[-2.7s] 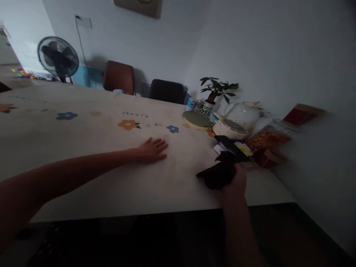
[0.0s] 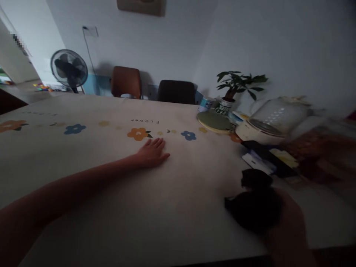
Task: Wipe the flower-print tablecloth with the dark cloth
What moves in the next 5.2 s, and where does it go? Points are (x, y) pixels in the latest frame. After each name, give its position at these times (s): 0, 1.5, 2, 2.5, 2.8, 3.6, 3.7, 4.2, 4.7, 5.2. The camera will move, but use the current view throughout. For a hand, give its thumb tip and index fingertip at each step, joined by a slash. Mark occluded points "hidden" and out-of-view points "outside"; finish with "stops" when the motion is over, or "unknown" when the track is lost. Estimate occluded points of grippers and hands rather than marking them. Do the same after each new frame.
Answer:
dark cloth: (255, 204) hidden hidden (318, 219) (260, 208) (249, 195) (246, 193) (204, 184) (103, 179) outside
left hand: (169, 155)/(165, 143) (141, 185)/(146, 164) (231, 175)/(221, 160) (267, 234)/(259, 205) (214, 251)/(221, 219) (95, 214)/(112, 191) (79, 207)/(96, 183) outside/(11, 163) outside outside

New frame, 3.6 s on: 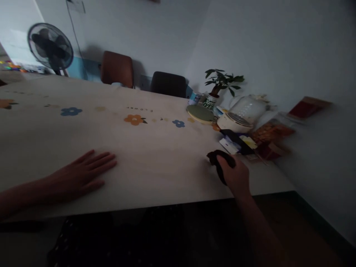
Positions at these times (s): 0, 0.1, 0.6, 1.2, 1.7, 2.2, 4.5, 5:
dark cloth: (220, 162) (219, 163) (190, 159) (107, 154) outside (14, 157) outside (125, 142)
left hand: (102, 179)/(116, 162) (87, 174)/(101, 157) (5, 144)/(14, 138) outside outside outside outside outside
right hand: (220, 154)/(222, 159) (217, 156)/(220, 158) (188, 161)/(187, 151) (104, 159)/(103, 146) outside (3, 165)/(19, 148) outside (124, 141)/(123, 136)

